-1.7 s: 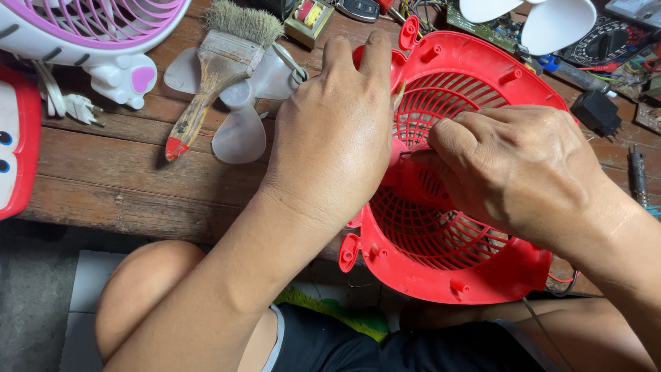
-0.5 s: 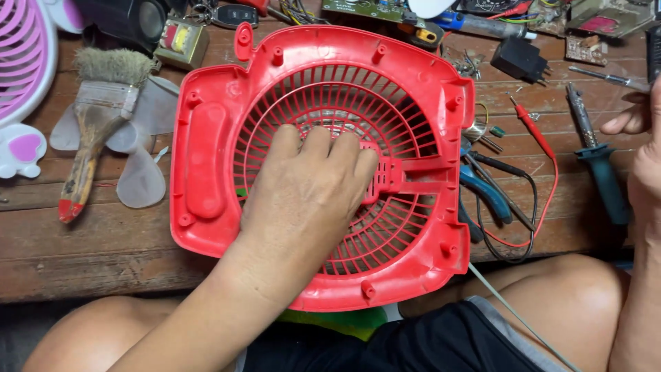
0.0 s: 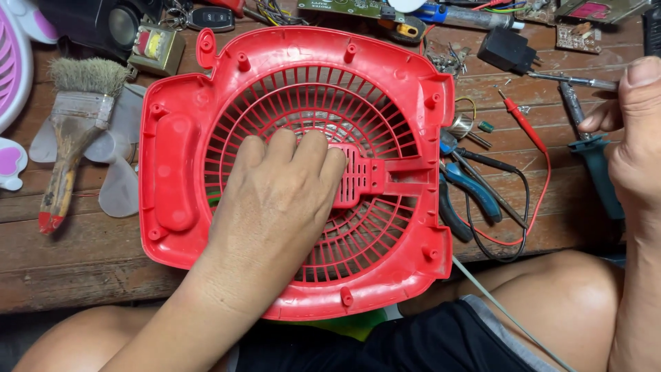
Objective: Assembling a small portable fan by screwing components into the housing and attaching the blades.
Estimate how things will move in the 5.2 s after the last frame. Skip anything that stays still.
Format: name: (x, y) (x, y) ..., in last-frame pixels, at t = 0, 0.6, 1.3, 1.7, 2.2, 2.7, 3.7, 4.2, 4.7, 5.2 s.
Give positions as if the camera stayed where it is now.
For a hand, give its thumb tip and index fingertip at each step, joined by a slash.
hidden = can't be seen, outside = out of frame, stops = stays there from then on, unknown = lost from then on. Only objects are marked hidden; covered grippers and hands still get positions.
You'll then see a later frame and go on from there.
red plastic fan housing: (305, 173) (302, 172) (295, 177) (238, 193) (243, 192) (243, 192) (239, 194) (245, 190) (293, 174) (306, 175)
small silver screwdriver: (591, 83) (571, 91) (470, 115) (290, 155) (263, 165) (264, 167) (265, 168) (461, 92) (599, 58) (590, 77)
left hand: (310, 164)/(317, 187) (308, 159)/(318, 186) (315, 169)/(318, 191) (191, 131)/(198, 84) (175, 134)/(178, 93) (182, 131)/(177, 86) (177, 128)/(178, 93) (264, 145)/(270, 160) (331, 165)/(321, 188) (327, 155)/(320, 185)
right hand: (637, 69)/(617, 88) (615, 75)/(603, 97) (491, 102)/(485, 129) (298, 156)/(310, 145) (269, 159)/(283, 152) (266, 159)/(298, 164) (280, 153)/(320, 156) (489, 81)/(503, 87) (628, 132)/(635, 60) (632, 62)/(631, 83)

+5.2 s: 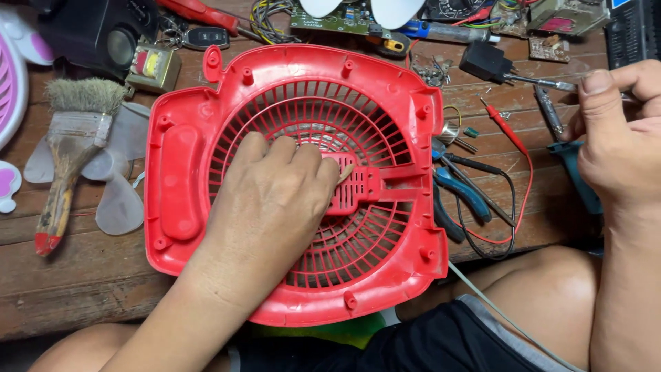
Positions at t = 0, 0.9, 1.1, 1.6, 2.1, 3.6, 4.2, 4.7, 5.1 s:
small silver screwdriver: (558, 85) (534, 108) (519, 114) (493, 143) (478, 138) hidden hidden hidden hidden
white three-blade fan propeller: (367, 6) (367, 6) (367, 6) (367, 6) (367, 6) (330, 117) (411, 137) (445, 155) (436, 186)
left hand: (320, 164)/(315, 193) (312, 171)/(315, 191) (314, 175)/(317, 190) (312, 172)/(313, 193) (335, 164)/(309, 192) (281, 180)/(231, 87) (216, 150)/(121, 67) (251, 160)/(168, 60) (250, 174)/(226, 94)
right hand: (592, 70)/(594, 90) (534, 99)/(548, 108) (521, 109)/(539, 109) (500, 147)/(527, 149) (488, 141)/(517, 132) (317, 172)/(321, 24) (400, 164)/(382, 111) (448, 171)/(430, 124) (449, 205)/(425, 155)

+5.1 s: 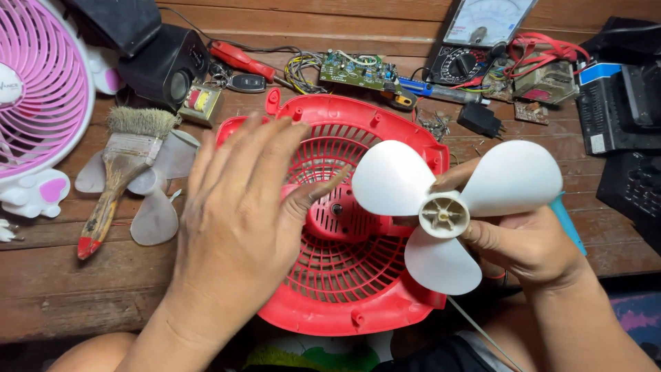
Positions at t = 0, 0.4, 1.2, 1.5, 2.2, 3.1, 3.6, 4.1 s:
red plastic fan housing: (336, 212) (340, 208) (365, 205) (362, 205) (339, 216) (348, 220) (361, 208) (361, 211)
white three-blade fan propeller: (444, 215) (378, 195) (395, 182) (394, 186) (351, 216) (349, 215) (371, 201) (371, 205)
left hand: (306, 189)/(297, 127) (262, 169)/(229, 135) (257, 139)/(259, 115) (255, 137)/(257, 117) (245, 179)/(226, 149) (250, 179)/(229, 156) (258, 137)/(258, 120) (263, 139)/(261, 122)
right hand: (460, 226)/(439, 186) (396, 203)/(362, 182) (404, 196)/(385, 170) (409, 190)/(381, 173) (361, 238)/(327, 216) (358, 226)/(322, 207) (406, 201)/(395, 149) (508, 182)/(501, 154)

